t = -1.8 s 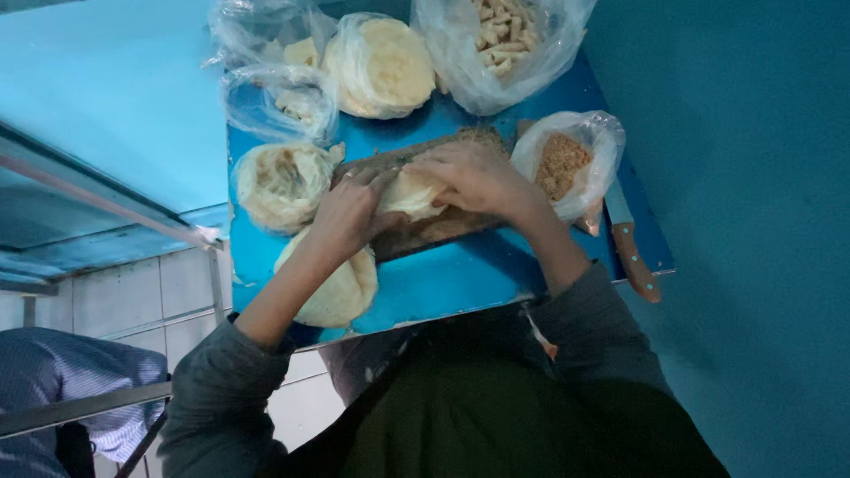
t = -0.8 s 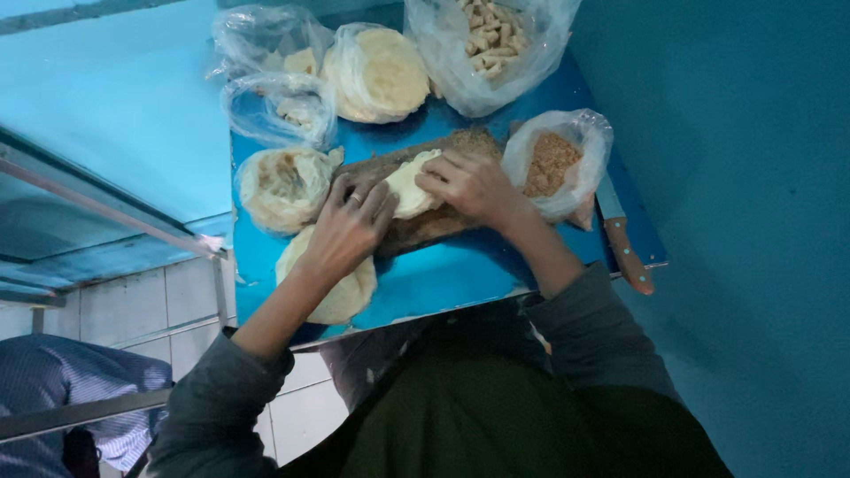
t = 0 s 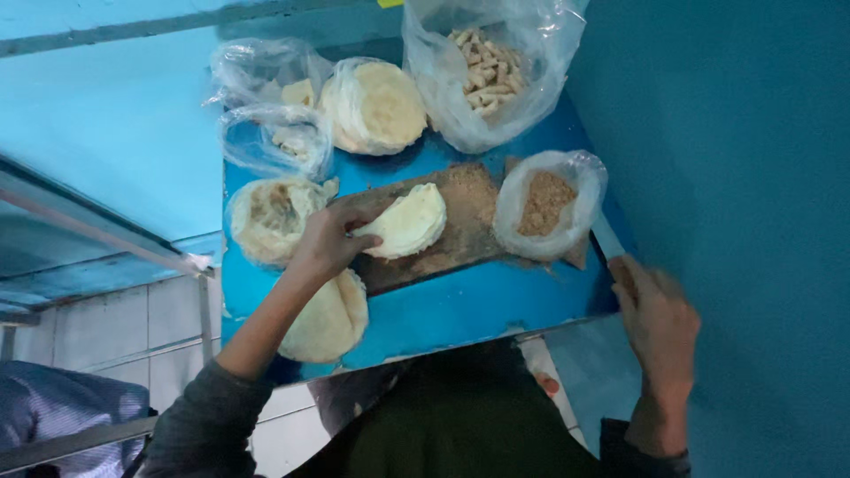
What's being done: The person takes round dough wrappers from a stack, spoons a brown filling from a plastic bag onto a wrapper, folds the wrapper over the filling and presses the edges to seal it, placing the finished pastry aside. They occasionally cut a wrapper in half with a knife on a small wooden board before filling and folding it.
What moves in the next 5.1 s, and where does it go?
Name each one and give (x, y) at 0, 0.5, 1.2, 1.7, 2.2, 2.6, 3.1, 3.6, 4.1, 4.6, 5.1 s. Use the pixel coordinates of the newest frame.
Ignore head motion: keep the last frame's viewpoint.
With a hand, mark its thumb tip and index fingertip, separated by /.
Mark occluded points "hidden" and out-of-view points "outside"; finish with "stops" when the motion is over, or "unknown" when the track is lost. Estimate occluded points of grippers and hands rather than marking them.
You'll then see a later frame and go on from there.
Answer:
knife with wooden handle: (615, 255) (568, 185) (412, 209) (421, 209) (443, 234) (452, 248) (428, 244) (431, 244) (438, 252) (454, 272) (652, 320)
folded bunch of dough wrappers: (408, 223) (387, 188) (369, 178) (368, 153) (407, 201) (419, 222) (407, 228) (418, 233) (425, 241) (425, 246) (423, 251)
left hand: (376, 243)/(372, 219) (360, 205)/(352, 191) (344, 193)/(336, 180) (347, 146)/(344, 120) (383, 214)/(418, 179) (392, 237)/(434, 193) (381, 241)/(419, 203) (404, 228)/(431, 203) (399, 256)/(437, 215) (406, 246)/(433, 217) (412, 282)/(454, 234)
right hand: (615, 291)/(626, 261) (550, 236)/(560, 204) (420, 232)/(418, 195) (436, 229)/(430, 191) (457, 258)/(451, 217) (471, 277)/(465, 238) (446, 276)/(436, 238) (464, 285)/(446, 241) (470, 292)/(454, 253) (485, 327)/(474, 285) (704, 400)/(747, 356)

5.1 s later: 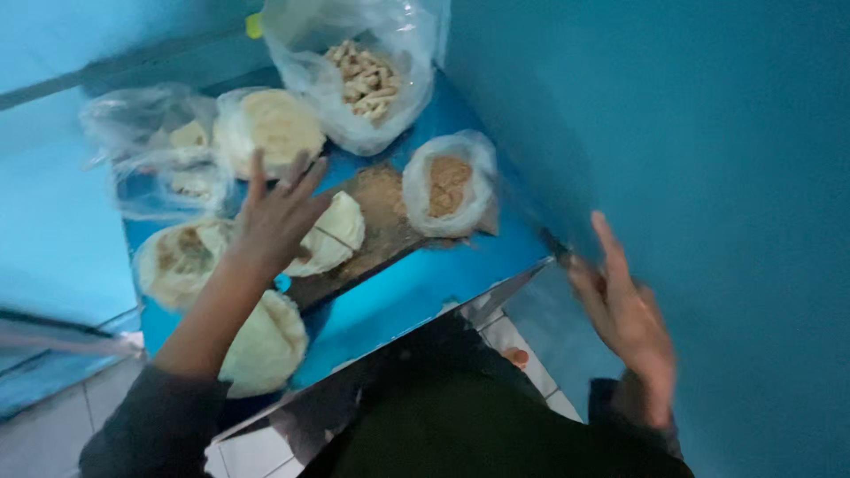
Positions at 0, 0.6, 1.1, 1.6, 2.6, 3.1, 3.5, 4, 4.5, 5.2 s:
knife with wooden handle: (551, 242) (512, 219) (512, 225) (517, 217) stops
folded bunch of dough wrappers: (329, 235) (329, 235) (330, 235) (300, 188) (357, 211) (353, 204) (337, 200) (172, 168) (157, 176) (157, 176)
left hand: (301, 259)/(327, 199) (274, 250)/(257, 235) (310, 259)/(285, 230) (300, 189)/(274, 177) (371, 207)/(336, 210) (350, 208)/(313, 185) (324, 204)/(302, 174) (148, 154)/(132, 137) (115, 178)/(81, 116) (54, 194)/(61, 181)
right hand: (580, 278)/(601, 226) (503, 245)/(509, 216) (502, 250)/(512, 216) (536, 237)/(544, 203) (573, 233)/(574, 206) (540, 230)/(542, 211) (532, 225)/(535, 212) (488, 205)/(490, 194) (293, 224)/(275, 202) (294, 232)/(292, 220)

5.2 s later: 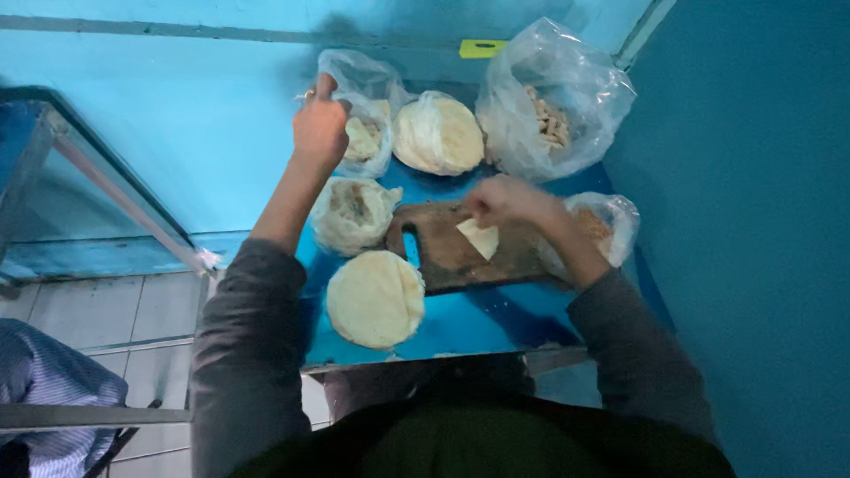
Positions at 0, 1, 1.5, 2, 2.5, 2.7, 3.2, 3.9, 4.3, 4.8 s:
wedge-shaped piece of dough wrapper: (479, 236) (347, 147) (349, 149) (353, 139) (365, 143) stops
stack of round dough wrappers: (375, 299) (376, 301) (382, 298) (385, 297) (378, 274) (460, 249) (498, 289) (441, 279) (439, 286) (385, 293)
left hand: (337, 121)/(347, 114) (366, 289)/(335, 271) (383, 294)/(362, 257) (374, 300)/(366, 282) (394, 286)/(356, 249) (376, 308)/(338, 275) (417, 299)/(400, 277) (461, 277)/(477, 261) (488, 296)/(480, 261) (381, 304)/(400, 270)
right hand: (482, 226)/(484, 216) (351, 134)/(347, 117) (362, 140)/(350, 122) (362, 137)/(364, 89) (412, 292)/(390, 251) (495, 247)/(491, 221) (540, 278)/(539, 245) (507, 290)/(515, 254) (523, 267)/(503, 263) (529, 254)/(506, 239)

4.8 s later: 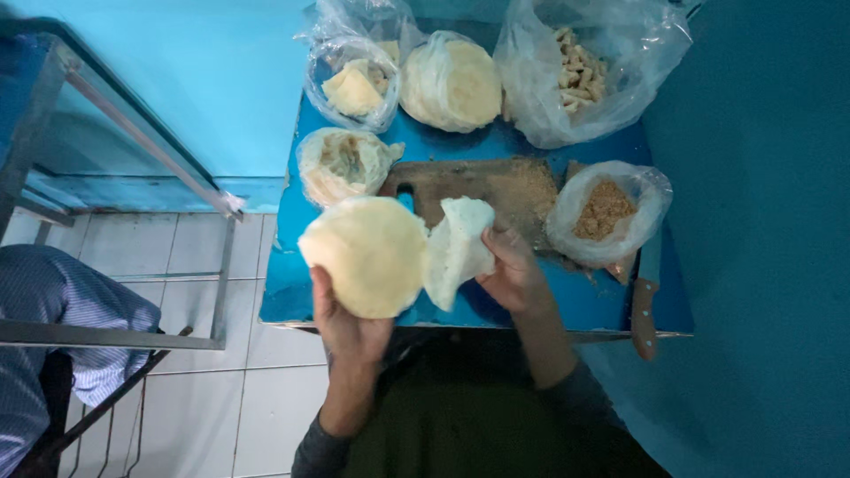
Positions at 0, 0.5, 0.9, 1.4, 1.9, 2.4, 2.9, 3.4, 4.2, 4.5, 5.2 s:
stack of round dough wrappers: (365, 255) (313, 265) (317, 261) (319, 257) (326, 263) (345, 274) (348, 263) (381, 242) (402, 260) (412, 258) (419, 257)
thin round dough wrapper: (457, 248) (518, 130) (454, 206) (450, 205) (450, 218) (453, 205) (455, 200) stops
left hand: (312, 274)/(344, 237) (266, 273)/(291, 246) (269, 266)/(296, 243) (272, 261)/(300, 237) (277, 267)/(310, 242) (297, 274)/(330, 252) (300, 271)/(331, 244) (330, 271)/(379, 239) (395, 278)/(411, 263) (412, 289)/(426, 277) (431, 294)/(419, 256)
right hand: (488, 231)/(467, 212) (515, 169)/(517, 153) (466, 238)/(449, 220) (452, 236)/(446, 225) (450, 194)/(453, 188) (442, 164)/(435, 146) (425, 233)/(429, 226) (392, 299)/(393, 269) (434, 284)/(426, 274) (424, 283)/(417, 281) (428, 274)/(427, 269)

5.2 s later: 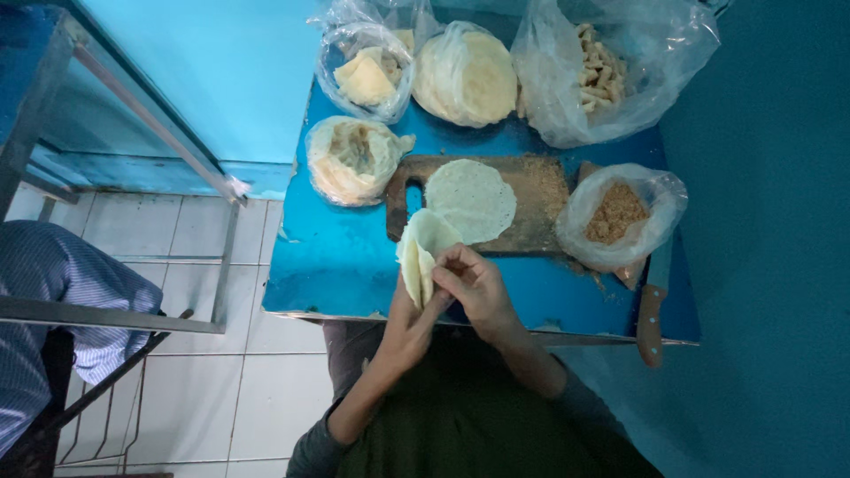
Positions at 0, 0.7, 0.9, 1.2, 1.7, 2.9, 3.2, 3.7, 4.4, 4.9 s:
stack of round dough wrappers: (428, 255) (432, 265) (436, 266) (441, 265) (412, 276) (359, 259) stops
thin round dough wrapper: hidden hidden hidden hidden (469, 261) (413, 278) (433, 277) (458, 255) (455, 277) (457, 277)
left hand: (439, 294)/(428, 254) (432, 281)/(405, 257) (429, 277)/(418, 264) (440, 281)/(431, 266) (383, 262)/(371, 246) (374, 256)/(426, 235) (419, 281)/(428, 228) (436, 271)/(447, 258) (436, 273)/(445, 263) (435, 278)/(452, 258)
right hand: (437, 273)/(436, 268) (447, 275)/(460, 257) (448, 272)/(465, 256) (459, 269)/(477, 251) (503, 246)/(505, 230) (457, 279)/(452, 261) (444, 288)/(438, 274) (467, 278)/(469, 267) (461, 279)/(472, 259) (456, 273)/(472, 254)

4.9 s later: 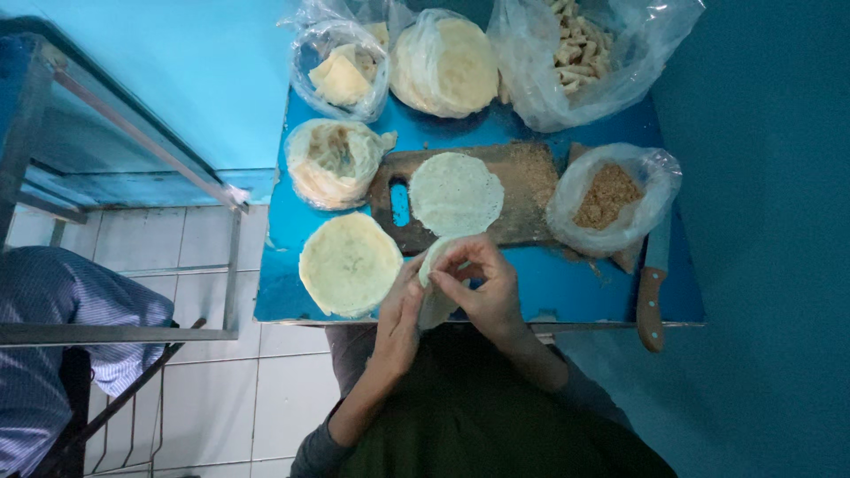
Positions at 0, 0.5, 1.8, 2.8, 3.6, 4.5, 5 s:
thin round dough wrapper: (437, 280) (434, 280) (440, 290) (439, 308) (496, 232) (424, 195) (429, 199)
thin round dough wrapper: hidden hidden hidden hidden (303, 285) (273, 272) (283, 265)
left hand: (413, 283)/(432, 260) (420, 284)/(429, 255) (380, 294)/(390, 257) (428, 294)/(429, 281) (247, 283)/(252, 283) (244, 280)/(249, 278) (264, 261)/(269, 250)
right hand: (436, 276)/(451, 256) (438, 281)/(451, 258) (455, 268)/(456, 258) (452, 278)/(453, 267) (549, 200)/(539, 192) (430, 231)/(416, 219) (441, 251)/(424, 238)

